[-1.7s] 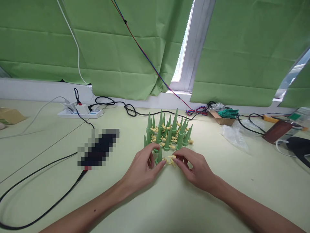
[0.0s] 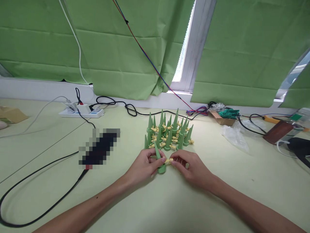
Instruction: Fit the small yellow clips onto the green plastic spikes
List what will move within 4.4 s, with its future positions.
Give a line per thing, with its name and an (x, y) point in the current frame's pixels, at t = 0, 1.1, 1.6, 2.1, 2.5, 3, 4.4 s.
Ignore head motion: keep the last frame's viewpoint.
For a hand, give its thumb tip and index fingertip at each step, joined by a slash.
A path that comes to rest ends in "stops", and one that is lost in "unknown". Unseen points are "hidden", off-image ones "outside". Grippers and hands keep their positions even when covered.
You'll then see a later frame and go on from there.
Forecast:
right hand: (173, 161)/(171, 162) (172, 160)/(176, 170) (171, 164)/(171, 167) (170, 165)/(171, 166) (171, 165)/(170, 167) (170, 166)/(170, 166) (171, 165)/(173, 171)

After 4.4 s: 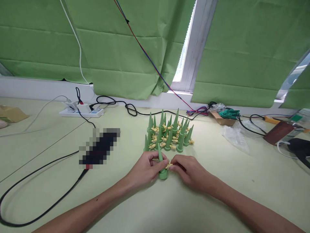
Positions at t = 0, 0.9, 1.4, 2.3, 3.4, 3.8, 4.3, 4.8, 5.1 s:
green plastic spike: (162, 164) (161, 163) (161, 163) (162, 164) (157, 150) (158, 145) (156, 144) (156, 146) (155, 147)
green plastic spike: (181, 142) (181, 142) (181, 142) (181, 142) (181, 142) (182, 144) (185, 149) (179, 159) (173, 165)
small yellow clip: (169, 166) (169, 164) (169, 166) (170, 166) (163, 156) (163, 154) (161, 153) (161, 153) hidden
left hand: (172, 159)/(167, 165) (172, 159)/(166, 164) (172, 160)/(166, 165) (171, 161)/(166, 167) (163, 154)/(161, 156) (160, 152)/(157, 142) (157, 149)/(155, 142) (162, 158)/(162, 151) (172, 169)/(169, 151)
right hand: (171, 166)/(174, 171) (171, 166)/(169, 168) (172, 167)/(172, 171) (172, 167)/(174, 175) (192, 137)/(192, 139) (182, 143)/(184, 145) (184, 142)/(189, 147) (179, 152)/(182, 155) (174, 161)/(178, 166)

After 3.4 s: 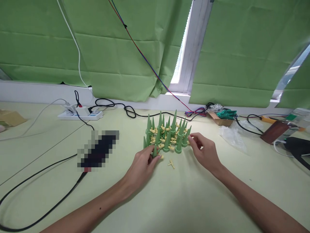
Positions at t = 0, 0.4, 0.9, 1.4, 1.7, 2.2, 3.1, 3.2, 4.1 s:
green plastic spike: (179, 144) (179, 145) (182, 150) (177, 160) (171, 166) (165, 164) stops
small yellow clip: (171, 164) (171, 164) (171, 164) (171, 164) (171, 164) (171, 164) (174, 158) (173, 156) (169, 161)
left hand: (161, 155)/(159, 157) (158, 153)/(155, 143) (155, 150)/(153, 143) (160, 159)/(159, 152) (170, 170)/(166, 153) (168, 168)/(168, 158) (166, 157)/(162, 162) stops
right hand: (189, 138)/(189, 140) (180, 144)/(181, 146) (181, 143)/(187, 147) (176, 153)/(180, 156) (171, 162)/(176, 167) (175, 153)/(173, 156) (173, 161)/(174, 160) (172, 159)/(172, 158) (170, 158)/(177, 163)

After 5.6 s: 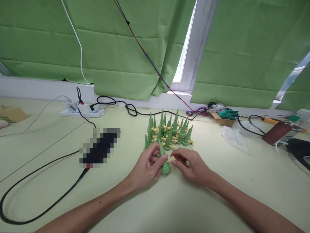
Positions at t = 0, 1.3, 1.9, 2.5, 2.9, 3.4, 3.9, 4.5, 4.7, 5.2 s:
green plastic spike: (164, 159) (164, 160) (165, 163) (166, 163) (163, 159) (164, 162) (170, 165) (171, 158) (170, 164) (169, 161)
small yellow clip: (170, 159) (170, 161) (170, 161) (171, 162) (170, 160) (171, 162) (174, 157) (179, 151) (176, 155) (176, 158)
left hand: (168, 154)/(164, 158) (169, 154)/(163, 158) (170, 156)/(164, 160) (170, 158)/(166, 161) (168, 153)/(163, 156) (167, 157)/(164, 160) (167, 168)/(172, 166) (166, 155)/(165, 162) (169, 155)/(165, 164) (168, 160)/(165, 164)
right hand: (172, 161)/(172, 159) (173, 158)/(176, 168) (173, 161)/(174, 169) (172, 159)/(180, 169) (173, 161)/(170, 161) (173, 163)/(171, 168) (170, 160)/(178, 171) (181, 152)/(177, 155) (179, 156)/(175, 158) (178, 156)/(177, 164)

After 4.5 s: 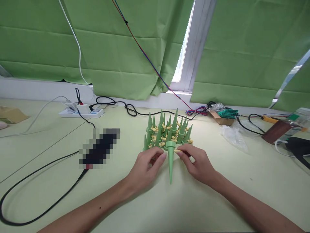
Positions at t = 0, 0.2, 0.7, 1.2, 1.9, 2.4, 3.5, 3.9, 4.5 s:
green plastic spike: (170, 158) (169, 164) (169, 161) (171, 163) (168, 156) (168, 159) (169, 166) stops
small yellow clip: (178, 151) (175, 155) (175, 159) (175, 159) (174, 159) (174, 161) (173, 158) (173, 161) (173, 161)
left hand: (165, 155)/(164, 162) (168, 155)/(164, 164) (168, 161)/(164, 164) (162, 162)/(170, 159) (170, 157)/(165, 166) (167, 162)/(164, 167) (171, 157)/(168, 156) (171, 160)/(168, 161) (171, 157)/(168, 160)
right hand: (180, 152)/(176, 155) (178, 156)/(174, 158) (177, 156)/(176, 164) (175, 156)/(182, 168) (178, 158)/(175, 163) (176, 158)/(180, 167) (176, 157)/(175, 164) (175, 157)/(177, 168) (174, 157)/(178, 168)

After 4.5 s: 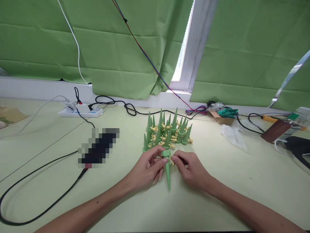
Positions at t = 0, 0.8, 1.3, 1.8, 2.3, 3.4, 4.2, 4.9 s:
green plastic spike: (167, 166) (168, 164) (166, 158) (165, 157) (163, 156) stops
small yellow clip: (172, 161) (173, 158) (172, 157) (170, 155) (168, 157) stops
small yellow clip: hidden hidden hidden hidden hidden (194, 145) (174, 161) (171, 161)
left hand: (171, 157)/(167, 160) (169, 153)/(168, 149) (167, 160)/(169, 160) (165, 158)/(160, 165) (164, 158)/(158, 165) (169, 177)/(163, 185) (167, 164)/(169, 161) (166, 164)/(168, 169)
right hand: (173, 157)/(178, 168) (173, 153)/(178, 166) (175, 150)/(181, 162) (193, 134)/(194, 137) (195, 139)/(193, 141) (197, 145)/(199, 150) (175, 163)/(174, 164) (174, 163)/(170, 162)

